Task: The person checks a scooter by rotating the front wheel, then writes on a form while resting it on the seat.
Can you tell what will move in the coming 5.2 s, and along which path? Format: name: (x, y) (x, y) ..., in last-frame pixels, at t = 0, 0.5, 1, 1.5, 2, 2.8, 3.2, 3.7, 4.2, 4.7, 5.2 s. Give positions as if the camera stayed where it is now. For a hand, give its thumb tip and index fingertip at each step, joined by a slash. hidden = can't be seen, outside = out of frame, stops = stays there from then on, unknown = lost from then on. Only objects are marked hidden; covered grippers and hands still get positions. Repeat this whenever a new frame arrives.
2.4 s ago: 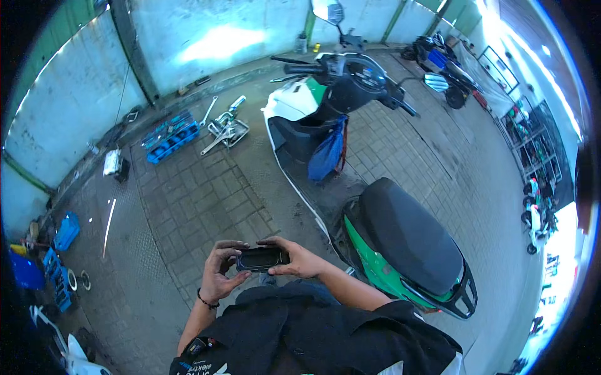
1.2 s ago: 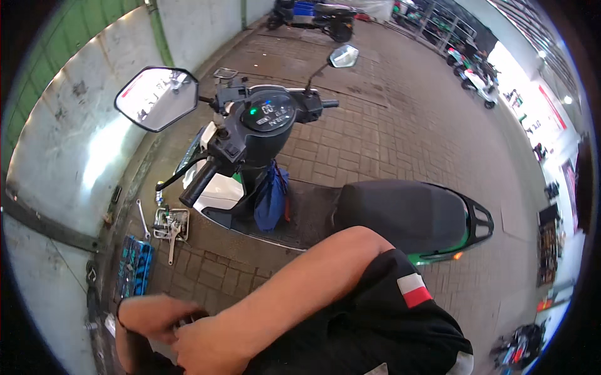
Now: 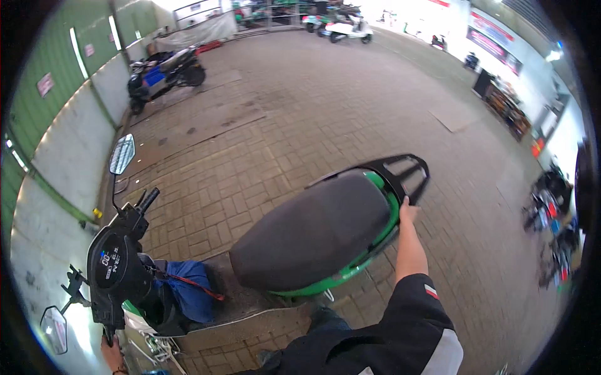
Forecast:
white and green scooter: (235, 267) (247, 270) (244, 272) (242, 271) (243, 277) (193, 289) (173, 275) (170, 289) (164, 293) (162, 300) (162, 300)
left hand: (116, 337)/(108, 334) (143, 355)/(135, 360) (159, 354)/(146, 359) (109, 352)/(85, 342) (168, 367)/(143, 367) (153, 354)/(133, 346) outside (136, 369)/(132, 362) (109, 305)/(111, 299) (95, 304)/(101, 303) (89, 285)/(90, 282)
right hand: (406, 195)/(419, 207) (408, 190)/(417, 203) (408, 191)/(416, 205) (408, 192)/(417, 207) (405, 185)/(415, 199) (238, 243)/(236, 234) (141, 329)/(148, 325) (118, 331)/(126, 328) (120, 351)/(130, 351) outside (127, 349)/(131, 352)

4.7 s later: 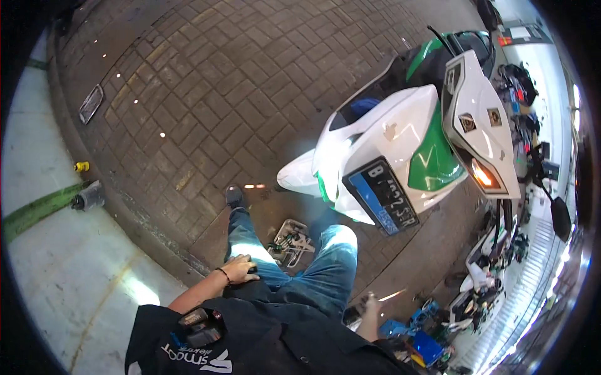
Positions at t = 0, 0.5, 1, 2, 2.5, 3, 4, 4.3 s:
white and green scooter: (413, 145) (413, 145) (417, 134) (403, 145) (404, 143) (389, 152) (361, 133) (357, 140)
left hand: (257, 276)/(255, 265) (223, 263)/(215, 257) (264, 203)/(259, 196) (413, 47)/(409, 46) (480, 66)/(465, 73) (473, 43)/(464, 44) (253, 174)/(250, 173) (282, 144)/(285, 150)
right hand: (371, 292)/(370, 292) (318, 279)/(321, 276) (507, 215)/(509, 214) (506, 186)/(505, 181) (505, 186)/(502, 179) (505, 191)/(504, 185) (308, 205)/(311, 204) (317, 188)/(320, 186)

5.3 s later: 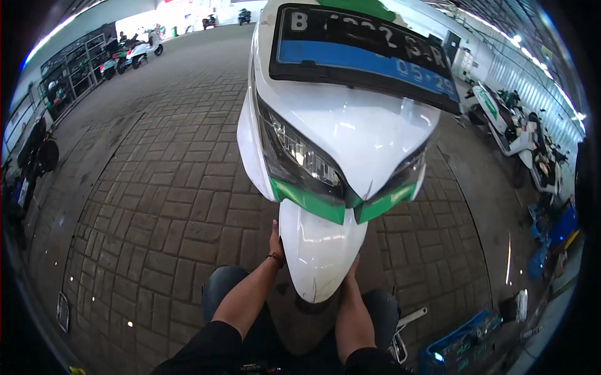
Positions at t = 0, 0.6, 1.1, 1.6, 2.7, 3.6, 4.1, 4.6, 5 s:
white and green scooter: (343, 141) (355, 132) (356, 158) (352, 177) (315, 179) stops
left hand: (277, 220)/(294, 220) (278, 210)/(303, 207) (277, 216)/(301, 216) (323, 243)/(318, 245) (320, 237)/(326, 234) (316, 238)/(319, 232) (317, 239)/(318, 230) (316, 240)/(315, 229) (317, 237)/(325, 237)
right hand: (354, 248)/(349, 247) (362, 243)/(358, 242) (363, 248)/(357, 247) (410, 259)/(400, 260) (402, 264)/(399, 261) stops

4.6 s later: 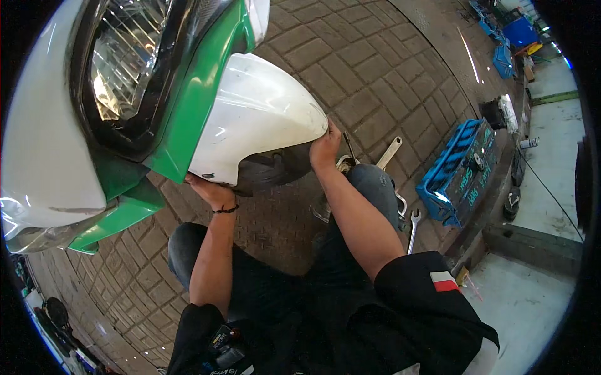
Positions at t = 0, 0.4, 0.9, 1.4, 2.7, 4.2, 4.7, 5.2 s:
white and green scooter: (136, 112) (137, 113) (138, 108) (138, 100) (144, 92) (124, 160) (120, 162) (123, 140)
left hand: (185, 178)/(185, 156) (182, 175)/(200, 156) (183, 174)/(198, 154) (183, 172)/(196, 152) (181, 167)/(191, 146) (242, 261)/(230, 242) (246, 263)/(236, 239) (239, 260)/(230, 232)
right hand: (321, 118)/(316, 112) (321, 117)/(315, 111) (324, 116)/(317, 115) (323, 116)/(318, 113) (282, 147)/(321, 133) (265, 255)/(257, 209) (257, 258)/(255, 221) (258, 253)/(252, 211)

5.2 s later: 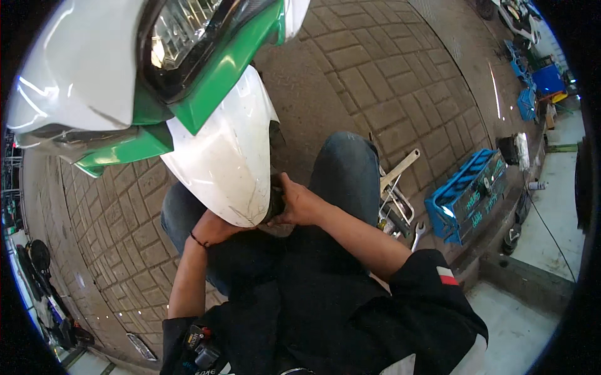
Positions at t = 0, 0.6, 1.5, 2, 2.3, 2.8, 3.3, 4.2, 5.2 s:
white and green scooter: (169, 84) (196, 60) (204, 8) (218, 3) outside outside outside (236, 17) (218, 45)
left hand: (251, 224)/(249, 195) (206, 152)/(217, 145) (209, 134)/(213, 128) (223, 137)/(227, 137) (249, 126)/(246, 130) (231, 136)/(230, 134) (241, 141)/(241, 139) (274, 135)/(265, 126) (276, 127)/(273, 125)
right hand: (271, 220)/(274, 180) (285, 143)/(291, 122) (285, 108)/(277, 113) (285, 97)/(279, 101) (304, 98)/(297, 100) (300, 92)/(294, 95) (314, 96)/(305, 99) (364, 97)/(350, 99) (364, 101)/(354, 100)

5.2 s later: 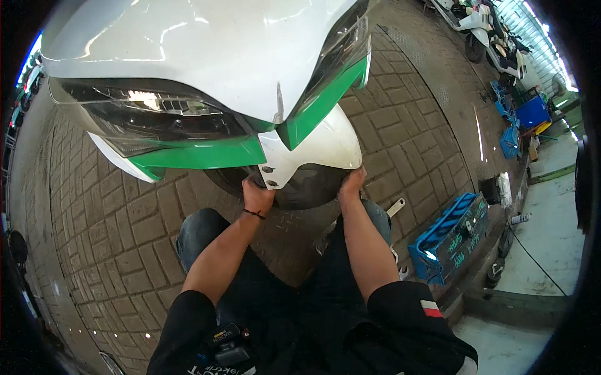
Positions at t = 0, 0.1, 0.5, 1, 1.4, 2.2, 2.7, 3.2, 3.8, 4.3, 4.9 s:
white and green scooter: (230, 84) (226, 83) (229, 81) (279, 76) (287, 70) (281, 70) (273, 65) (279, 59) (277, 24) (260, 3) (284, 22)
left hand: (278, 175)/(274, 172) (276, 175)/(272, 174) (280, 176)/(275, 173) (281, 174)/(274, 170) (290, 175)/(279, 165) (288, 171)/(278, 161) (287, 171)/(274, 159) (289, 168)/(274, 156) (298, 172)/(287, 162) (289, 165)/(282, 150) (277, 153)/(272, 147)
right hand: (359, 155)/(350, 153) (357, 157)/(347, 153) (357, 155)/(351, 153) (340, 202)/(340, 194) (264, 364)/(242, 361) (327, 187)/(349, 171) (325, 172)/(343, 149) (325, 172)/(341, 148) (332, 176)/(347, 148) (353, 151)/(358, 143) (352, 154)/(359, 148)

